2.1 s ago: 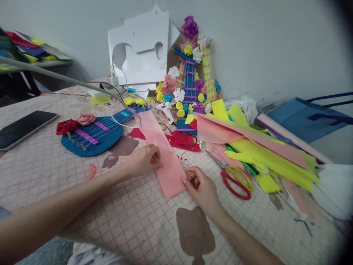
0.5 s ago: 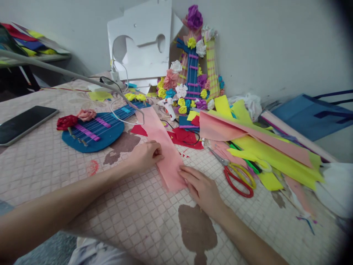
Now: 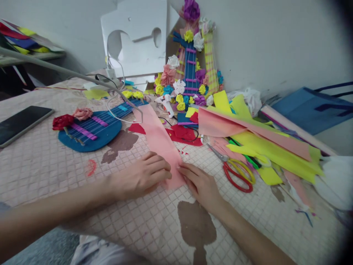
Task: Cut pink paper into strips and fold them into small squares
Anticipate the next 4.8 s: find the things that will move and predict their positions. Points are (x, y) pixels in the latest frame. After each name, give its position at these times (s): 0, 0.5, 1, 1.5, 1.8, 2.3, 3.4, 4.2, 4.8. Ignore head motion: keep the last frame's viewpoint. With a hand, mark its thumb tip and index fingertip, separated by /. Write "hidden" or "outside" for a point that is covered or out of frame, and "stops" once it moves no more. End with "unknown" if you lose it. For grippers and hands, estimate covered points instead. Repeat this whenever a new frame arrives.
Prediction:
long pink paper strip: (162, 144) (162, 145) (162, 146) (162, 146) (163, 145) (163, 146) (164, 151) (166, 156) (167, 156)
left hand: (163, 177)/(171, 179) (171, 189)/(170, 191) (161, 194)/(173, 195) (162, 199)/(173, 192) (165, 214)/(179, 187) (164, 214)/(179, 187) (153, 174)/(168, 169) (175, 167)/(175, 159) (174, 167)/(179, 158)
right hand: (188, 178)/(176, 170) (187, 178)/(176, 169) (188, 177)/(176, 170) (188, 177)/(176, 170) (191, 176)/(181, 169) (188, 200)/(177, 190) (194, 196)/(184, 196) (219, 186)/(212, 176) (212, 183)/(209, 171)

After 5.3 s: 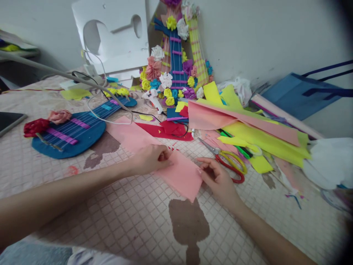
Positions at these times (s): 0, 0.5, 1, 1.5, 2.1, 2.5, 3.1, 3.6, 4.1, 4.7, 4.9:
left hand: (172, 163)/(166, 162) (167, 159)/(162, 160) (165, 160)/(159, 161) stops
right hand: (200, 170)/(198, 161) (197, 171)/(196, 162) (196, 172)/(195, 162) (196, 172)/(195, 162) (196, 173)/(195, 162) (197, 173)/(194, 163) (197, 174)/(195, 163) (201, 192)/(193, 177) (198, 230)/(185, 198) (199, 214)/(192, 185) (201, 208)/(197, 178)

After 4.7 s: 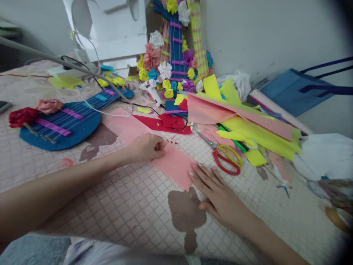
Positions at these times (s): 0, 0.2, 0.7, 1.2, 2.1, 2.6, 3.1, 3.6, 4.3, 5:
left hand: (163, 152)/(157, 152) (163, 152)/(157, 152) (158, 147)/(158, 143) (175, 185)/(185, 162) (166, 185)/(174, 153) (143, 153)/(149, 142) (148, 163)/(159, 156) (157, 162)/(168, 156) (156, 162)/(164, 156) (170, 169)/(183, 155)
right hand: (196, 204)/(190, 176) (198, 198)/(196, 171) (190, 214)/(178, 187) (192, 207)/(189, 175) (195, 202)/(188, 175) (199, 172)/(194, 161) (194, 161)/(196, 162) (195, 159)/(194, 152) (193, 163)/(192, 153) (199, 154)/(196, 146)

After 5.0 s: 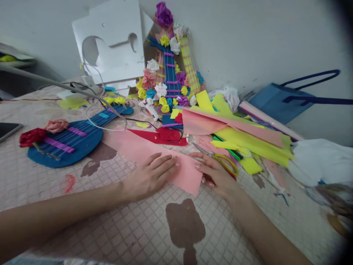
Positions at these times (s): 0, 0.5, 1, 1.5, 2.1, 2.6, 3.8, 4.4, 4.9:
long pink paper strip: (154, 158) (153, 156) (153, 157) (153, 155) (143, 173) (138, 171) (160, 172) (156, 176) (156, 183)
left hand: (167, 180)/(179, 166) (157, 170)/(169, 160) (159, 169)/(170, 158) (132, 159)/(144, 153) (173, 158)/(176, 149) (191, 154)/(188, 154) (186, 140)/(181, 135) (178, 135)/(172, 134) (172, 155)/(172, 145)
right hand: (194, 165)/(192, 157) (193, 167)/(193, 158) (193, 169)/(192, 167) (197, 163)/(196, 162) (191, 162)/(193, 167) (189, 167)/(195, 171) (197, 149)/(195, 145) (189, 160)/(195, 150) (194, 159)/(196, 154)

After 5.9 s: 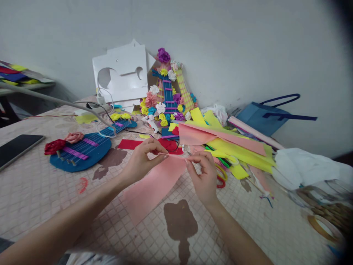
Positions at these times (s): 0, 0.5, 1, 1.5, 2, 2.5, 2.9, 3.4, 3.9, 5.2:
long pink paper strip: (156, 183) (158, 183) (160, 182) (161, 189) (160, 189) (164, 188) (162, 187) (162, 188) (136, 200) (135, 201)
left hand: (167, 155)/(167, 155) (172, 162)/(171, 157) (168, 153)/(167, 153) (161, 158)/(168, 164) (161, 167)/(162, 163) (161, 167)/(162, 161) (160, 167)/(160, 161) (160, 169)/(161, 164) (154, 180)/(160, 172) (154, 187)/(165, 172)
right hand: (190, 162)/(188, 162) (189, 159)/(190, 162) (180, 166)/(177, 165) (175, 170)/(176, 171) (176, 167)/(172, 174) (171, 176)/(172, 171) (183, 182)/(170, 169) (174, 209)/(161, 208) (175, 220)/(164, 199) (171, 194)/(165, 178)

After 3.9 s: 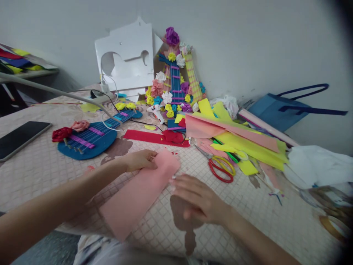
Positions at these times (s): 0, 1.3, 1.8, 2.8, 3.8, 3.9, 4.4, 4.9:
left hand: (160, 171)/(166, 164) (160, 178)/(171, 164) (159, 174)/(169, 170) (160, 177)/(173, 168) (159, 169)/(170, 156) (158, 166)/(167, 153) (158, 169)/(169, 155) (160, 166)/(171, 155)
right hand: (182, 212)/(171, 191) (177, 186)/(171, 170) (177, 186)/(171, 170) (170, 169)/(167, 152) (174, 180)/(169, 164) stops

